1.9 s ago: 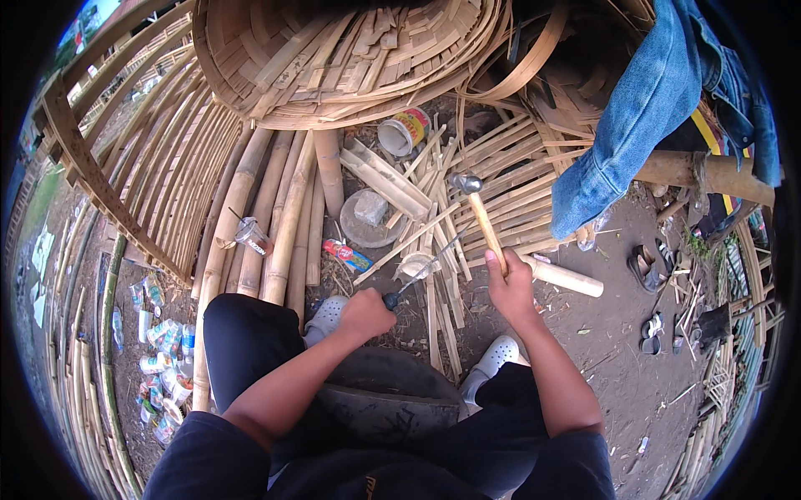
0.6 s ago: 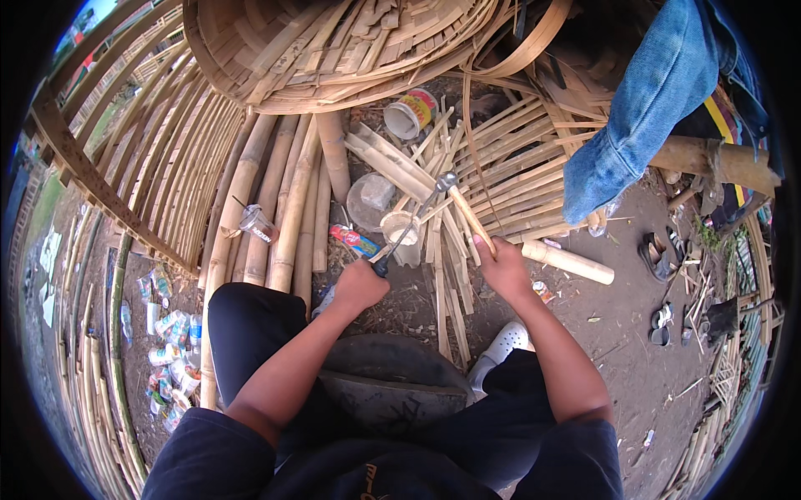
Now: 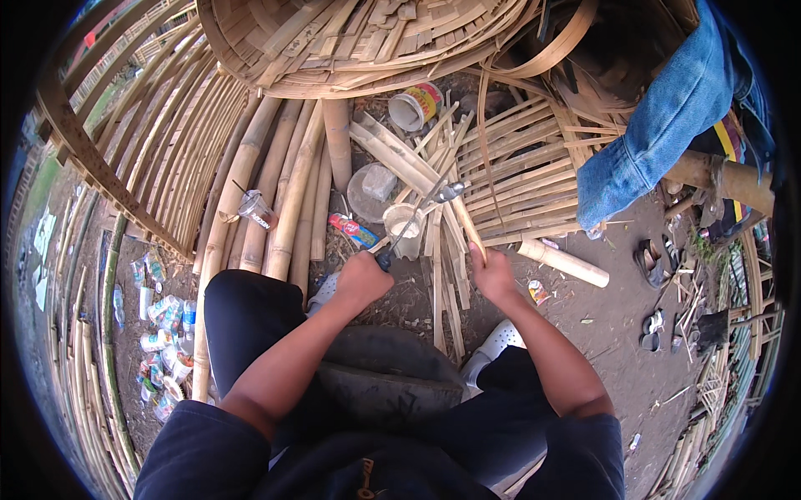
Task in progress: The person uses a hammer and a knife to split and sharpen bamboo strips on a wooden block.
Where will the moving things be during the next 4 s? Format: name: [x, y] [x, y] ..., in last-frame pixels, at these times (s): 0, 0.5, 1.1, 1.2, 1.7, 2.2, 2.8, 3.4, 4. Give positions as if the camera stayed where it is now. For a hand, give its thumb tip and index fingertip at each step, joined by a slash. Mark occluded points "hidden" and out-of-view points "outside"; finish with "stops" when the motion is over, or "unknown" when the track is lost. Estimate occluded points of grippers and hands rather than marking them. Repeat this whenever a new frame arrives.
hammer with wooden handle: [464, 219] [458, 211] [459, 214] [455, 215] [455, 180] [447, 203] [544, 186] [459, 216] [464, 219]
right hand: [475, 244]/[482, 257] [470, 239]/[480, 253] [467, 238]/[477, 250] [466, 236]/[477, 250] [467, 214]/[479, 226] [457, 229]/[469, 242] [494, 214]/[496, 225] [470, 241]/[479, 254] [473, 241]/[483, 255]

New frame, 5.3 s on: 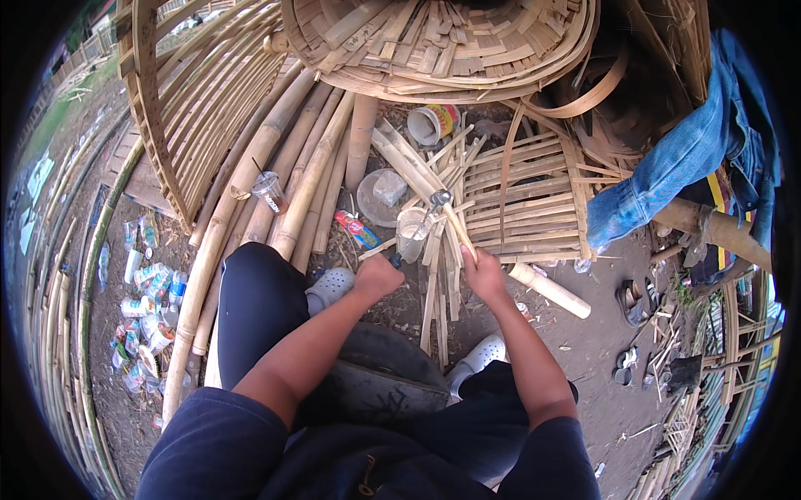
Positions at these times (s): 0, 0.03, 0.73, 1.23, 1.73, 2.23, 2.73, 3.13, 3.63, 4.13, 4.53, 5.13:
hammer with wooden handle: [457, 225] [458, 227] [463, 228] [503, 164] [453, 288] [572, 161] [461, 262] [511, 177] [475, 250] [468, 235] [480, 190] [468, 228]
left hand: [392, 273]/[383, 269] [393, 273]/[384, 270] [394, 276]/[382, 276] [394, 275]/[384, 274] [389, 270]/[379, 272] [392, 272]/[384, 274] [387, 276]/[377, 274] [394, 277]/[383, 276] [382, 261]/[374, 264] [382, 256]/[374, 242] [373, 250]/[368, 243] [374, 253]/[370, 246]
right hand: [462, 249]/[470, 262] [463, 249]/[471, 262] [468, 252]/[475, 263] [506, 206]/[509, 225] [460, 294]/[470, 301] [536, 188]/[524, 197] [468, 275]/[480, 285] [489, 202]/[492, 210] [479, 264]/[490, 275] [474, 255]/[480, 270] [483, 224]/[487, 240] [469, 247]/[472, 262]

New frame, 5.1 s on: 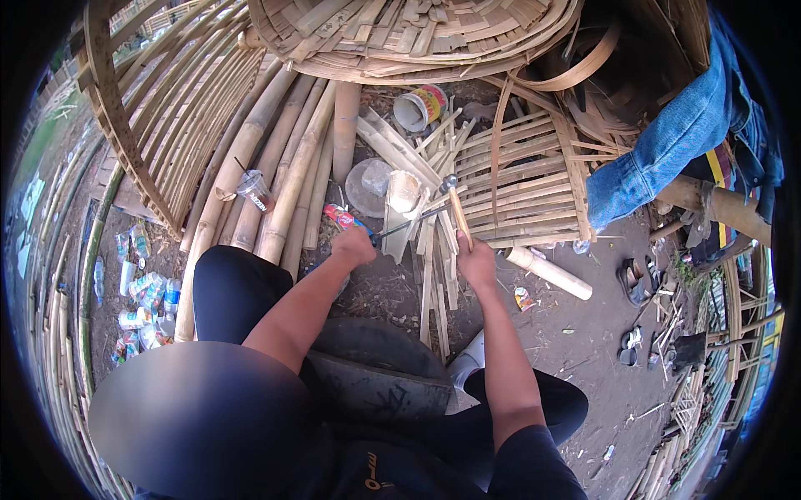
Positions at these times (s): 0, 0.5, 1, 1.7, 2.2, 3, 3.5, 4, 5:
hammer with wooden handle: [459, 214] [444, 270] [548, 157] [545, 130] [477, 206] [492, 197] [445, 238] [505, 204] [449, 242]
long knife with black handle: [398, 227] [396, 223] [390, 230] [386, 236] [391, 241] [391, 246] stops
left hand: [364, 247]/[360, 239] [366, 246]/[361, 239] [360, 253]/[355, 247] [356, 257]/[351, 253] [364, 262]/[358, 257] [365, 265]/[359, 262] [361, 268]/[356, 263] [367, 269]/[363, 267] [372, 268]/[367, 267]
right hand: [461, 234]/[466, 249] [447, 277]/[455, 288] [511, 196]/[504, 212] [530, 175]/[530, 197] [482, 224]/[494, 238] [507, 216]/[528, 227] [446, 251]/[455, 266] [476, 221]/[472, 237] [456, 253]/[464, 266]

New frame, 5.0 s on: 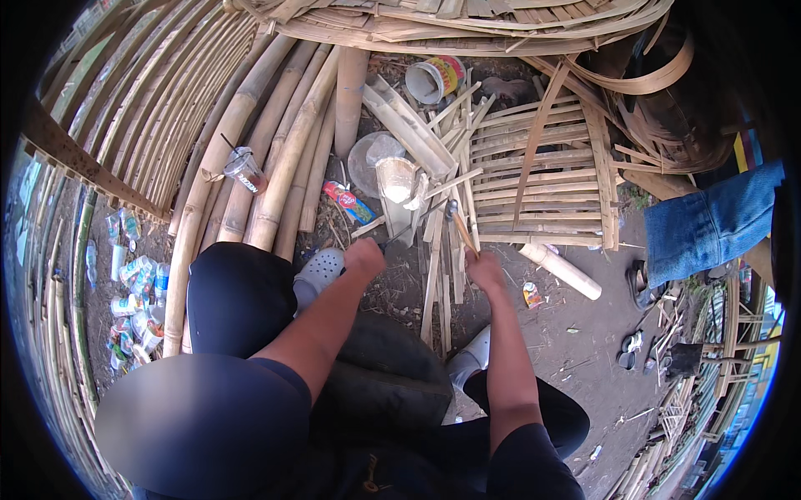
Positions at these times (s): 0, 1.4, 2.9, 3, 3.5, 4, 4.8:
hammer with wooden handle: [464, 234] [453, 256] [450, 216] [442, 233] [507, 166] [454, 202] [472, 177]
long knife with black handle: [399, 236] [391, 253] [376, 265] [380, 266] [372, 268] [370, 271] [359, 275]
wide split bamboo section: [398, 189] [392, 215] [406, 189] [410, 187] [400, 191] [394, 181] [407, 190]
left hand: [377, 255]/[372, 252] [380, 266]/[375, 264] [360, 280]/[354, 272] [364, 279]/[357, 272] [357, 283]/[352, 277] [358, 286]/[348, 280] [349, 296]/[339, 288]
right hand: [470, 247]/[478, 261] [458, 263]/[465, 278] [457, 235]/[463, 255] [448, 251]/[453, 269] [482, 205]/[473, 221] [456, 224]/[460, 241] [460, 210]/[456, 227]

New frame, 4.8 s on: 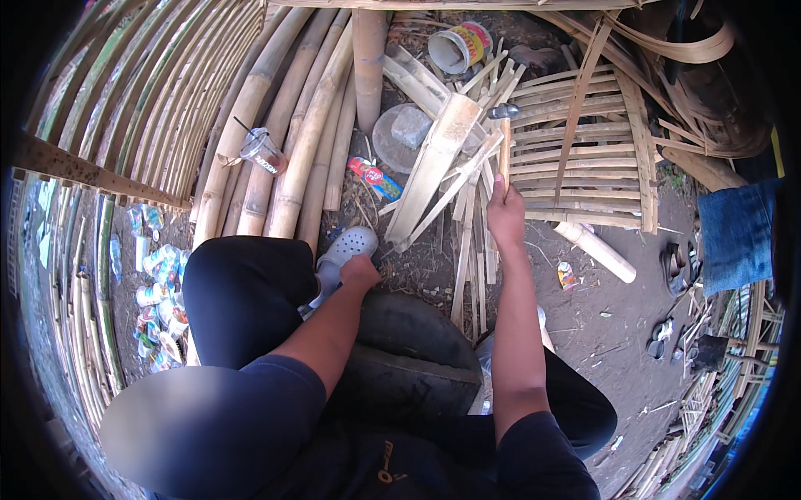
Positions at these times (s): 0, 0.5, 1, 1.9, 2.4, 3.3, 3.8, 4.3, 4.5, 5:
hammer with wooden handle: [504, 150] [453, 228] [472, 197] [492, 267] stops
long knife with black handle: [387, 254] [380, 260] [383, 258] [382, 258] [384, 260] [446, 268] [407, 209] [396, 194] [379, 159] [363, 115]
wide split bamboo section: [434, 165] [434, 167] [436, 165] [433, 169] [445, 170] [491, 197] [504, 193] [521, 200] [510, 198] [446, 228]
thin bamboo strip: [456, 184] [457, 188] [458, 179] [456, 180] [474, 180] [537, 218] [535, 208] [556, 212] [549, 210] [495, 233]
left hand: [376, 275]/[366, 267] [364, 277]/[360, 270] [367, 276]/[360, 269] [363, 278]/[357, 273] [366, 280]/[360, 274] [394, 280]/[371, 261] [361, 256]/[328, 246] [355, 250]/[327, 239] [363, 222]/[335, 222] [414, 178]/[387, 181]
right hand: [492, 186]/[488, 204] [434, 239]/[444, 241] [446, 195]/[452, 201] [453, 184]/[479, 193] [459, 182]/[456, 175] [509, 222]/[506, 216] [529, 223]/[530, 213] [538, 219]/[540, 207] [528, 223]/[529, 210] [481, 258]/[481, 242]

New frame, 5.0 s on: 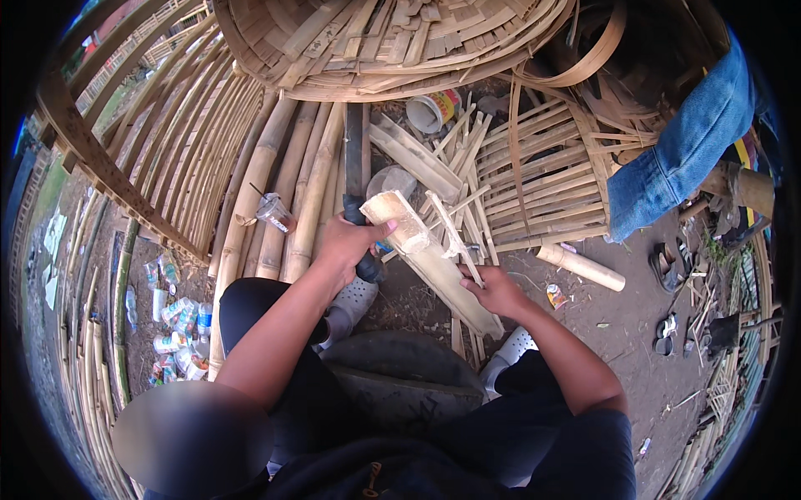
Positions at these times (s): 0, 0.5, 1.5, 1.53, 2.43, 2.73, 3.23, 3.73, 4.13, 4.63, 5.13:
long knife with black handle: [354, 179] [324, 183] [253, 184] [252, 183] [284, 165] [313, 175] [344, 179] [389, 191] [403, 193] [386, 191] [437, 212]
wide split bamboo section: [428, 260] [428, 257] [400, 232] [400, 231] [360, 239] [392, 235] [398, 250] [430, 265] [436, 259] [437, 230] [430, 225]
thin bamboo strip: [464, 255] [474, 244] [607, 276] [608, 278] [567, 285] [534, 159] stops
left hand: [397, 222]/[377, 227] [378, 211]/[368, 220] [293, 176]/[288, 188] [291, 174]/[286, 189] [345, 188]/[317, 193] [367, 191]/[342, 196] [400, 216]/[372, 214] [434, 239]/[409, 237] [438, 242]/[418, 234] [417, 223]/[405, 228] [429, 244]/[420, 273]
right hand: [462, 282]/[461, 270] [483, 271]/[490, 275] [627, 261]/[622, 268] [629, 265]/[623, 270] [560, 285]/[565, 287] [582, 212]/[583, 203] [513, 241]/[516, 231] [450, 251]/[456, 243] [457, 237]/[466, 240] [455, 224]/[463, 226] [445, 222]/[453, 225]

